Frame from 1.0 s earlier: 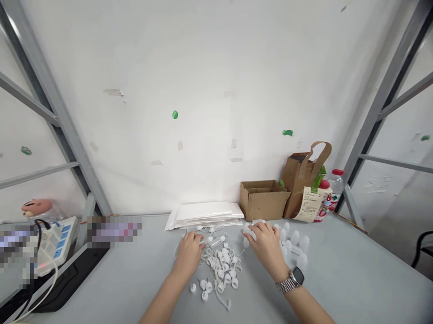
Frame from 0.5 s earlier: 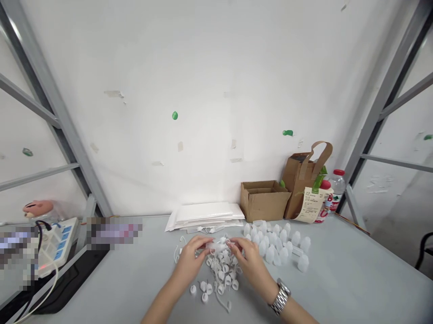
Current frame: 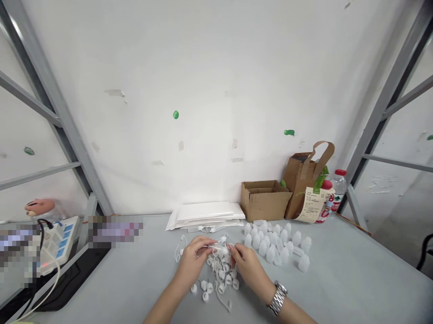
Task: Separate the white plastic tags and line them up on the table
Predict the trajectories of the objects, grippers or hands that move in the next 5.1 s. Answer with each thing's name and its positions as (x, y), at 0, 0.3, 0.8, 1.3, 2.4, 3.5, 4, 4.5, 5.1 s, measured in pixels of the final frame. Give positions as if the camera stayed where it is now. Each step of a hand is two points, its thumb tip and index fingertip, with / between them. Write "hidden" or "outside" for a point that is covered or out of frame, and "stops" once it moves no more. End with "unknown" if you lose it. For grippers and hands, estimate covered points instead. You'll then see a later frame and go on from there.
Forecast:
white plastic tag with cord: (214, 248) (215, 248) (212, 248) (208, 246) (214, 251) (214, 248) (206, 240) (205, 242) (183, 245)
left hand: (212, 248)/(217, 244) (214, 248)/(217, 244) (213, 246)/(215, 243) (209, 245)/(212, 242) (213, 248)/(218, 246) (214, 247)/(218, 246) (208, 241)/(208, 241) (208, 242)/(208, 243) (209, 248)/(215, 245)
right hand: (229, 243)/(234, 262) (232, 239)/(237, 259) (231, 240)/(236, 257) (233, 239)/(235, 244) (225, 249)/(229, 257) (225, 250)/(228, 262) (225, 252)/(224, 242) (248, 229)/(243, 237) (232, 248)/(224, 242)

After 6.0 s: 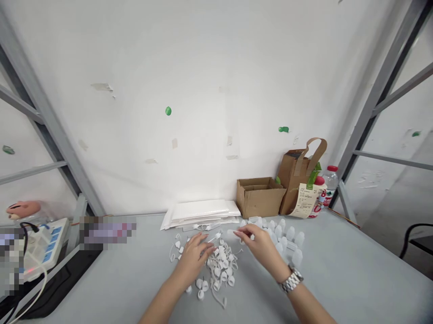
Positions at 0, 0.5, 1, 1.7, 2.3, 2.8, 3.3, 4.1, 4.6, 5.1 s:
translucent plastic sleeve: (231, 234) (247, 239) (247, 240) hidden hidden hidden hidden hidden hidden hidden
white plastic tag with cord: hidden (210, 239) (208, 236) (210, 246) (209, 243) (212, 251) (213, 251) (213, 252) (217, 252) (205, 244)
translucent plastic sleeve: hidden (203, 243) (201, 239) (215, 249) (215, 244) (216, 252) (217, 251) (215, 253) (209, 252) (211, 247)
left hand: (212, 246)/(215, 245) (198, 246)/(202, 242) (198, 243)/(203, 237) (208, 239)/(210, 241) (206, 238)/(207, 241) (212, 244)/(213, 251) (211, 242)/(211, 253) (210, 241)/(208, 256) (206, 237)/(201, 256) (206, 237)/(203, 247)
right hand: (237, 232)/(237, 238) (247, 238)/(250, 247) (248, 239)/(251, 247) (224, 246)/(227, 256) (230, 238)/(228, 245) (222, 248)/(225, 264) (222, 251)/(222, 260) (221, 251)/(222, 259) (222, 255)/(221, 256) (222, 250)/(223, 262)

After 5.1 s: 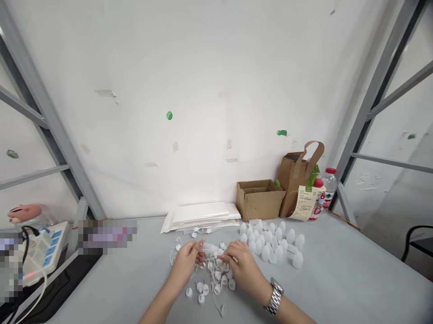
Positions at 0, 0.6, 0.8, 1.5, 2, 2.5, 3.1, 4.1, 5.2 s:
white plastic tag with cord: (205, 248) (201, 246) (185, 235) hidden hidden hidden hidden hidden hidden
translucent plastic sleeve: (212, 250) (209, 246) (192, 232) (234, 232) (267, 226) (271, 230) (272, 233) hidden hidden
white plastic tag with cord: hidden hidden hidden hidden hidden (191, 233) (195, 229) (227, 249) (220, 253)
translucent plastic sleeve: hidden hidden hidden hidden hidden (186, 236) (190, 233) (221, 254) (215, 255)
left hand: (206, 240)/(204, 250) (198, 239)/(198, 242) (186, 234)/(187, 233) (207, 246)/(207, 238) (195, 240)/(196, 230) (184, 241)/(188, 233) (187, 236)/(189, 229) (217, 258)/(222, 251) (211, 256)/(219, 250)
right hand: (222, 253)/(224, 265) (233, 241)/(232, 253) (234, 239)/(231, 249) (243, 229)/(240, 232) (273, 229)/(273, 236) (278, 233)/(276, 238) (278, 236)/(275, 240) (231, 238)/(238, 256) (225, 251)/(225, 261)

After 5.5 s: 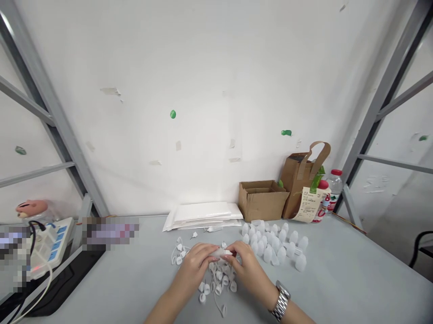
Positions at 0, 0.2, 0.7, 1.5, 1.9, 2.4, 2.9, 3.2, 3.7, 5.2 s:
translucent plastic sleeve: (219, 253) (218, 255) (218, 252) (216, 249) (210, 239) (232, 239) (269, 230) (274, 234) (276, 239) hidden
white plastic tag with cord: (210, 229) (210, 229) (210, 229) (210, 229) (210, 229) (210, 229) (210, 229) (209, 231) (202, 240) (214, 253)
translucent plastic sleeve: (217, 229) (217, 229) (217, 229) (217, 229) (217, 229) (217, 229) (217, 229) (215, 229) (210, 240) (222, 258)
left hand: (213, 255)/(221, 249) (213, 256)/(222, 250) (211, 253)/(220, 248) (206, 250)/(215, 246) (204, 242)/(206, 236) (213, 246)/(214, 239) (208, 244)/(209, 231) (207, 243)/(207, 233) (200, 242)/(201, 239) (214, 245)/(208, 254)
right hand: (226, 252)/(227, 260) (227, 249)/(229, 262) (228, 249)/(227, 253) (236, 241)/(236, 254) (232, 244)/(229, 253) (240, 235)/(238, 236) (273, 232)/(277, 239) (279, 238)/(279, 241) (281, 243)/(279, 245) (223, 260)/(225, 264)

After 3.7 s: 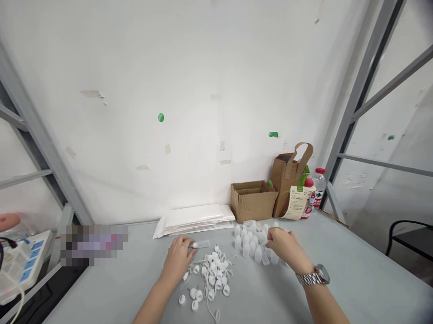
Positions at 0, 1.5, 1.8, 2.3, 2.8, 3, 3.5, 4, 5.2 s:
white plastic tag with cord: (195, 245) (206, 257) (205, 256) (206, 256) (207, 259) (206, 259) (206, 260) (204, 261) (195, 251)
translucent plastic sleeve: (203, 244) (214, 262) (213, 261) (215, 261) (215, 262) (213, 262) stops
left hand: (193, 247)/(194, 243) (206, 249)/(201, 259) (204, 247)/(198, 257) (199, 246)/(199, 246) (205, 252)/(208, 264) (205, 252)/(209, 264) (205, 252)/(209, 263) (203, 250)/(208, 262) (196, 245)/(200, 256)
right hand: (272, 242)/(270, 244) (216, 263)/(218, 268) (217, 265)/(219, 268) (218, 263)/(220, 266) (217, 265)/(215, 259) (217, 263)/(212, 258) (217, 264)/(212, 258) (223, 265)/(213, 263) (221, 269)/(210, 263)

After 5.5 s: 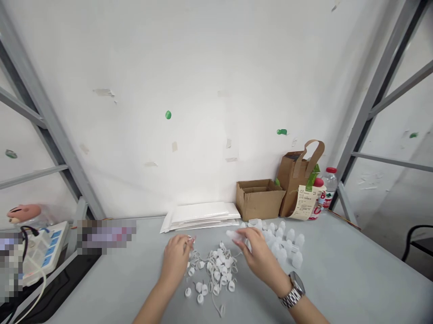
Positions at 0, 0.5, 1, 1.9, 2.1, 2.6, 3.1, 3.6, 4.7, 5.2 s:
pile of white plastic tags: (217, 271) (211, 269) (204, 266) (202, 240) stops
translucent plastic sleeve: hidden hidden hidden (222, 244) (227, 251) (210, 249) (192, 242) (196, 239) (215, 254) (214, 254)
left hand: (191, 239)/(193, 247) (192, 295)/(185, 239) (207, 244)/(196, 231) (208, 249)/(193, 227) (203, 241)/(194, 222) (208, 243)/(212, 238) (187, 234)/(192, 231) (194, 236)/(197, 234) (218, 261)/(220, 258) (218, 261)/(218, 262)
right hand: (239, 241)/(234, 234) (231, 258)/(231, 246) (210, 236)/(210, 228) (220, 234)/(218, 231) (224, 234)/(222, 231) (210, 253)/(206, 245) (222, 248)/(216, 244) (229, 246)/(220, 245) (218, 243)/(217, 245) (218, 243)/(216, 247)

